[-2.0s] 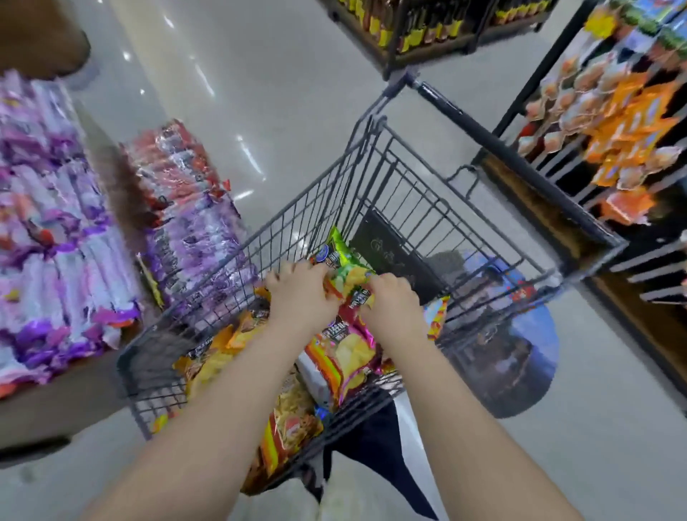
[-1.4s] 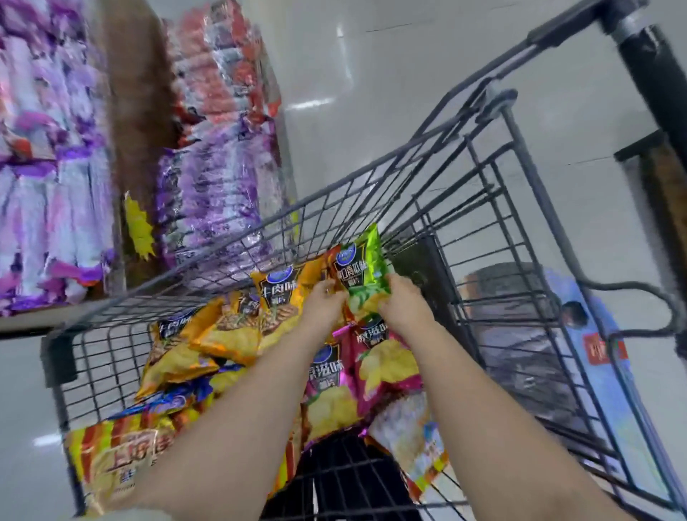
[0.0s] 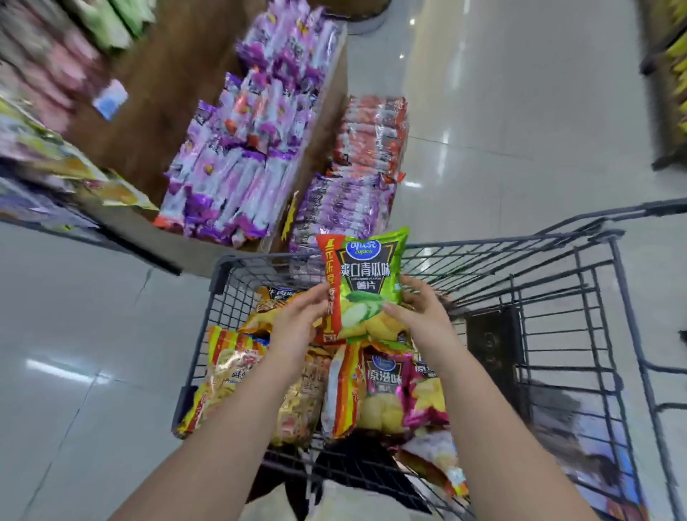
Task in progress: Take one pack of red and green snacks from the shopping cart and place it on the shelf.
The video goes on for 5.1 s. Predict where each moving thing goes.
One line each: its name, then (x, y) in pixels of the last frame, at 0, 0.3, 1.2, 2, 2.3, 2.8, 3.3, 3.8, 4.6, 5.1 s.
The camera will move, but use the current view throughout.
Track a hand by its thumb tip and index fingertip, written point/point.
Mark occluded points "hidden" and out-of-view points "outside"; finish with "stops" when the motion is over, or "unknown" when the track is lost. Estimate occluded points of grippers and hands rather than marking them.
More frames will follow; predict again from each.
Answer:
red and green cucumber chip bag: (363, 286) (208, 291) outside outside outside hidden hidden hidden hidden hidden
left hand: (327, 308)/(333, 289) (176, 340)/(165, 304) outside outside outside unknown
right hand: (381, 307)/(397, 280) (235, 313)/(252, 276) outside outside outside outside unknown

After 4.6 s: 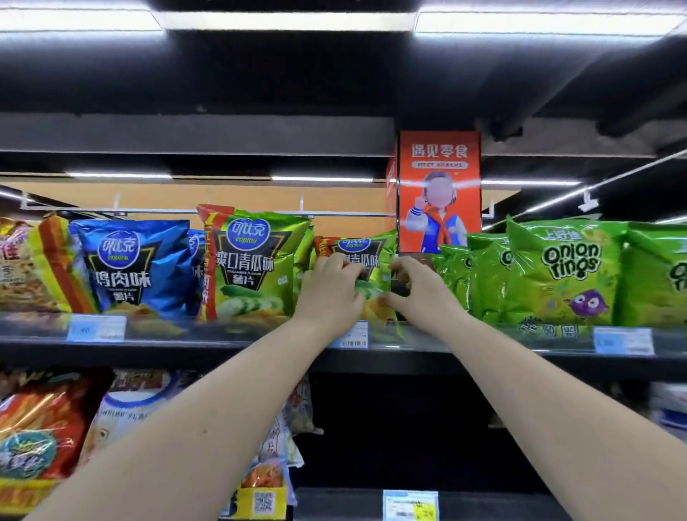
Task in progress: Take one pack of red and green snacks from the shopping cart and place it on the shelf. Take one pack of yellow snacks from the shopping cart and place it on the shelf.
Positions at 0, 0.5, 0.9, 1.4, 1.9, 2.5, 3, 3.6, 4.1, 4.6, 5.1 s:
left hand: (361, 285)/(361, 263) (566, 326)/(565, 304) outside unknown
right hand: (381, 297)/(388, 268) (644, 328)/(635, 300) outside unknown

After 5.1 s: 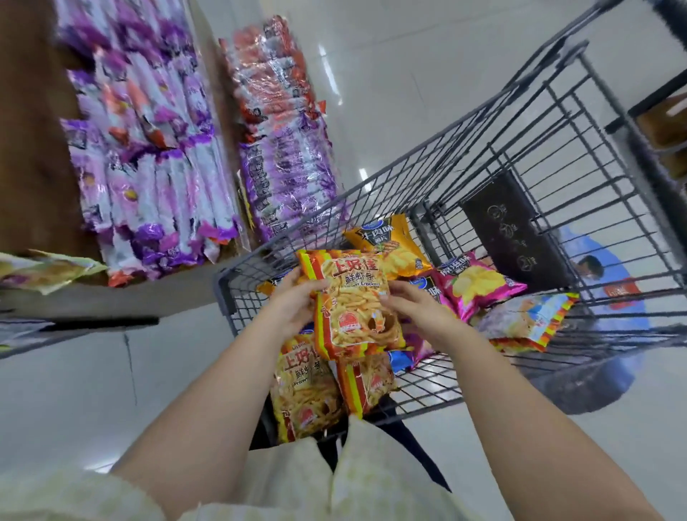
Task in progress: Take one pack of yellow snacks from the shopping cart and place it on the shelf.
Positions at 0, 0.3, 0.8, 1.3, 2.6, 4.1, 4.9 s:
yellow prawn cracker bag: (352, 302) (266, 316) (23, 481) outside hidden hidden hidden
left hand: (333, 286)/(323, 270) (229, 316)/(221, 300) outside/(9, 506) outside unknown
right hand: (379, 299)/(382, 283) (293, 319)/(290, 283) (47, 486)/(56, 433) outside unknown

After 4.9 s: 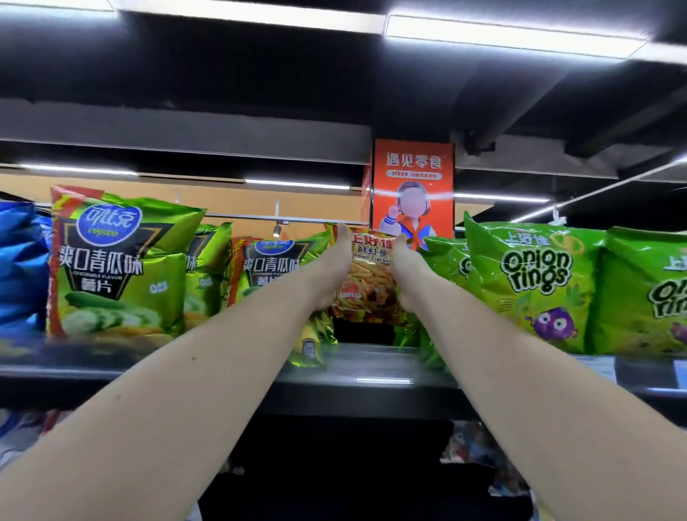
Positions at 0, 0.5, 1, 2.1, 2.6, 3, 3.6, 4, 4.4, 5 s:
yellow prawn cracker bag: hidden hidden (371, 296) (369, 304) (362, 301) (361, 302) (359, 304) (360, 306) (360, 306) hidden

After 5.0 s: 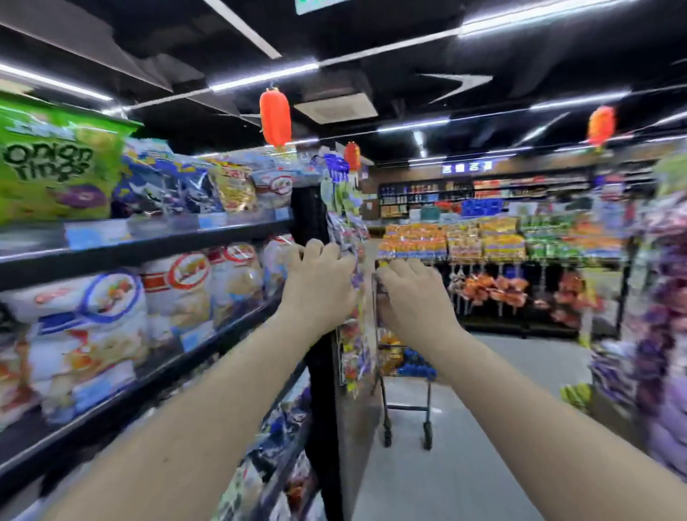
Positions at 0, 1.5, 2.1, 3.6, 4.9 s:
yellow prawn cracker bag: hidden (417, 329) (417, 329) (415, 329) (468, 331)
left hand: (350, 283)/(346, 269) (478, 341)/(480, 338) (448, 314)/(444, 313) (420, 322)/(411, 329) (484, 330)/(486, 332)
right hand: (384, 299)/(381, 277) (492, 342)/(489, 338) (462, 312)/(459, 310) (421, 325)/(420, 337) (459, 326)/(458, 326)

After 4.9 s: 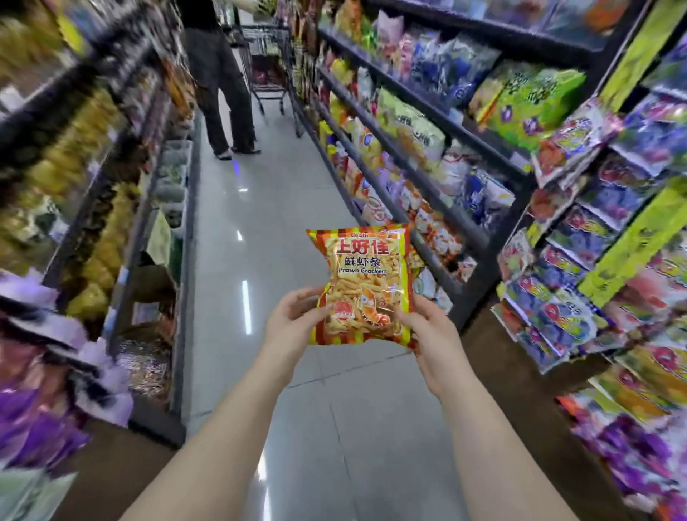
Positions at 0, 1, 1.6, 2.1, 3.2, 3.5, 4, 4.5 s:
yellow prawn cracker bag: (363, 286) (301, 105) outside outside outside outside outside outside
left hand: (331, 308)/(325, 292) (281, 111)/(278, 101) outside outside outside outside outside outside
right hand: (394, 315)/(390, 297) (319, 118)/(321, 108) (336, 3)/outside outside outside outside outside outside

